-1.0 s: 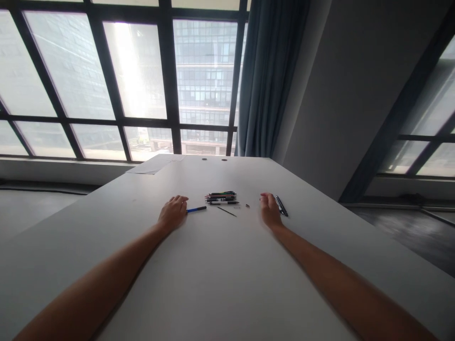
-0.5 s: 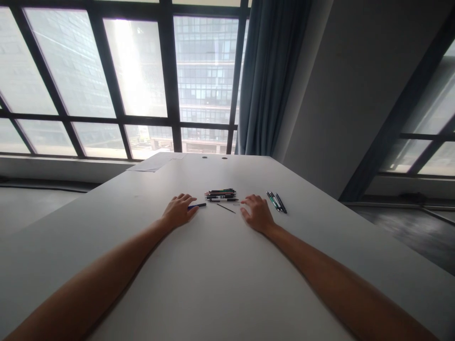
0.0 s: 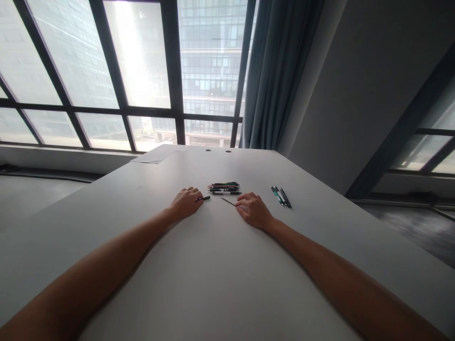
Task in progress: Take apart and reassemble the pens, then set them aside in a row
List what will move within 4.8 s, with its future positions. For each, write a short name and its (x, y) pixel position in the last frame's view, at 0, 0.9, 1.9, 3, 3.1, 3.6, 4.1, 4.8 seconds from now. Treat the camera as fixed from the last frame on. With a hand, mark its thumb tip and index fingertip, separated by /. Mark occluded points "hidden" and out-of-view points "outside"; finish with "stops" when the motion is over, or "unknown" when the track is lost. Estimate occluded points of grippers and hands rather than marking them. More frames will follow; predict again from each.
blue pen barrel with black grip: (201, 199) (207, 202) (208, 198) (208, 199) (209, 200) (209, 196) (208, 194) (211, 197)
left hand: (203, 200)/(203, 200) (209, 202)/(210, 204) (208, 201)/(213, 198) (208, 202)/(213, 199) (210, 203)/(215, 201) (212, 200)/(214, 195) (210, 197)/(213, 192) (211, 200)/(214, 197)
right hand: (239, 207)/(235, 207) (241, 205)/(239, 208) (245, 199)/(240, 202) (242, 202)/(240, 207) (241, 202)/(238, 206) (241, 200)/(239, 194) (243, 202)/(239, 202) (245, 210)/(225, 203)

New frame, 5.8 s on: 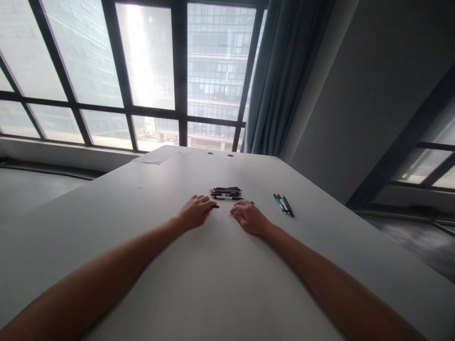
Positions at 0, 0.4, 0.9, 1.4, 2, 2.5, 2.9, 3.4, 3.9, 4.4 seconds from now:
small pen tip cone: (252, 203) (252, 203) (252, 203) (252, 203) (252, 203) (252, 203) (252, 203) (252, 203) (250, 201) (228, 208)
right hand: (235, 214)/(230, 213) (233, 209)/(230, 211) (231, 207)/(228, 210) (231, 208)/(228, 210) (230, 208)/(228, 210) (228, 210)/(225, 212) (226, 211)/(226, 210) (252, 197)/(251, 195) (250, 202)/(248, 202) (229, 210)/(227, 210)

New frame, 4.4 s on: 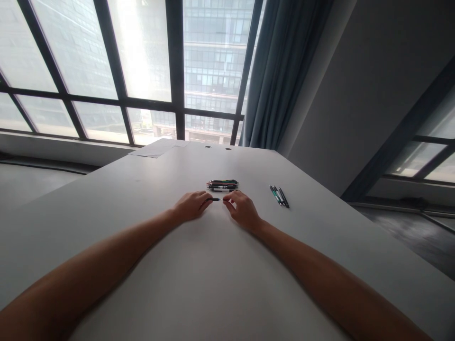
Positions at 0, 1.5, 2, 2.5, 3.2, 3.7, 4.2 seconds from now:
blue pen barrel with black grip: (213, 199) (216, 203) (217, 203) (217, 203) (219, 198) (234, 188) (265, 181)
small pen tip cone: (225, 199) (224, 203) (225, 203) (224, 203) (232, 196) (241, 196) (251, 196)
left hand: (212, 202)/(213, 201) (215, 204)/(216, 204) (215, 205)/(217, 205) (216, 205)/(217, 205) (214, 200)/(217, 199) (215, 202)/(215, 186) (213, 204)/(212, 205)
right hand: (226, 201)/(224, 201) (222, 203)/(223, 204) (222, 204)/(224, 205) (222, 204)/(224, 206) (231, 195)/(229, 195) (231, 188)/(229, 190) (282, 160)/(271, 181)

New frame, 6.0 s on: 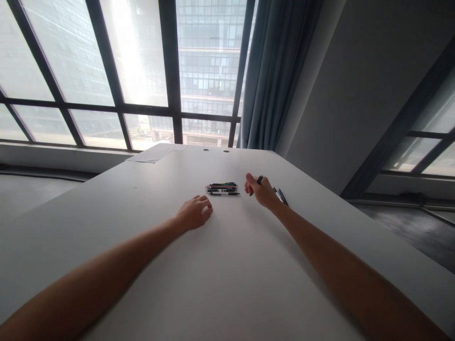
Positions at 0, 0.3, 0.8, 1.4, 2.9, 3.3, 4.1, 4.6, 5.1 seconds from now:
blue pen barrel with black grip: (256, 184) (247, 193) (249, 200) (248, 199) (224, 207) (224, 206) (289, 191) (289, 194) (290, 199)
small pen tip cone: (244, 196) (233, 193) (235, 204) (236, 205) hidden hidden hidden hidden hidden
left hand: (212, 209)/(212, 211) (212, 209)/(212, 210) (212, 209)/(212, 211) (212, 209)/(212, 211) (221, 226)/(229, 216) (221, 225)/(230, 213) (218, 217)/(223, 210) (218, 217)/(222, 212) (218, 216)/(222, 213)
right hand: (246, 173)/(251, 191) (232, 193)/(237, 194) (234, 204)/(237, 204) (235, 203)/(239, 204) (225, 203)/(221, 192) (230, 201)/(222, 192) (290, 195)/(290, 192) (289, 198)/(290, 197) (289, 192)/(289, 191)

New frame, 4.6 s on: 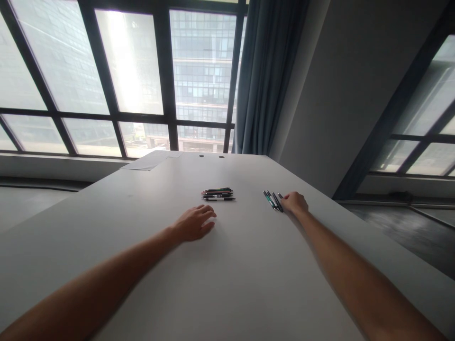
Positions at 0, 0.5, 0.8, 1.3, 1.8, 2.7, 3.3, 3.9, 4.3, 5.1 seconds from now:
white pen with black grip: (220, 199) (220, 199) (220, 199) (217, 205) (216, 202) (217, 199) (221, 205) (208, 208) (208, 201) (216, 200)
left hand: (214, 223)/(217, 218) (213, 222)/(217, 219) (213, 222)/(214, 222) (211, 218)/(213, 215) (208, 203)/(211, 201) (202, 204)/(207, 205) (214, 210)/(216, 207) (209, 208)/(209, 205) (200, 201)/(200, 192) (209, 204)/(209, 203)
right hand: (283, 202)/(283, 200) (282, 196)/(282, 195) (251, 194)/(250, 193) (226, 203)/(226, 203) (222, 206)/(221, 204) (234, 196)/(231, 205) (235, 194)/(237, 209) (221, 209)/(228, 217) (222, 208)/(226, 213) (233, 199)/(233, 197)

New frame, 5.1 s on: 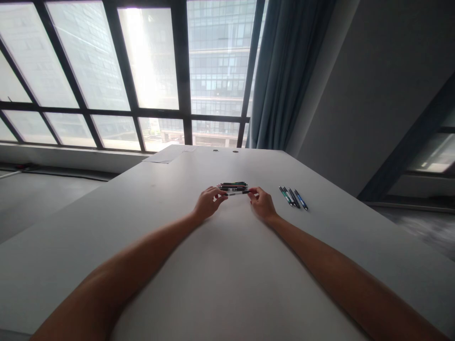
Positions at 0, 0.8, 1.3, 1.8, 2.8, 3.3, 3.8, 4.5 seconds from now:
white pen with black grip: (235, 193) (231, 196) (240, 201) (232, 195) (229, 201) stops
left hand: (226, 197)/(225, 196) (219, 189)/(221, 192) (237, 214)/(240, 210) (231, 208)/(235, 204) (229, 204)/(230, 198) (222, 203)/(229, 203) stops
right hand: (249, 194)/(248, 192) (239, 201)/(242, 204) (243, 199)/(240, 192) (238, 205)/(231, 192) (239, 197)/(240, 207) (236, 195)/(238, 209) (237, 196)/(236, 205) (236, 201)/(236, 198)

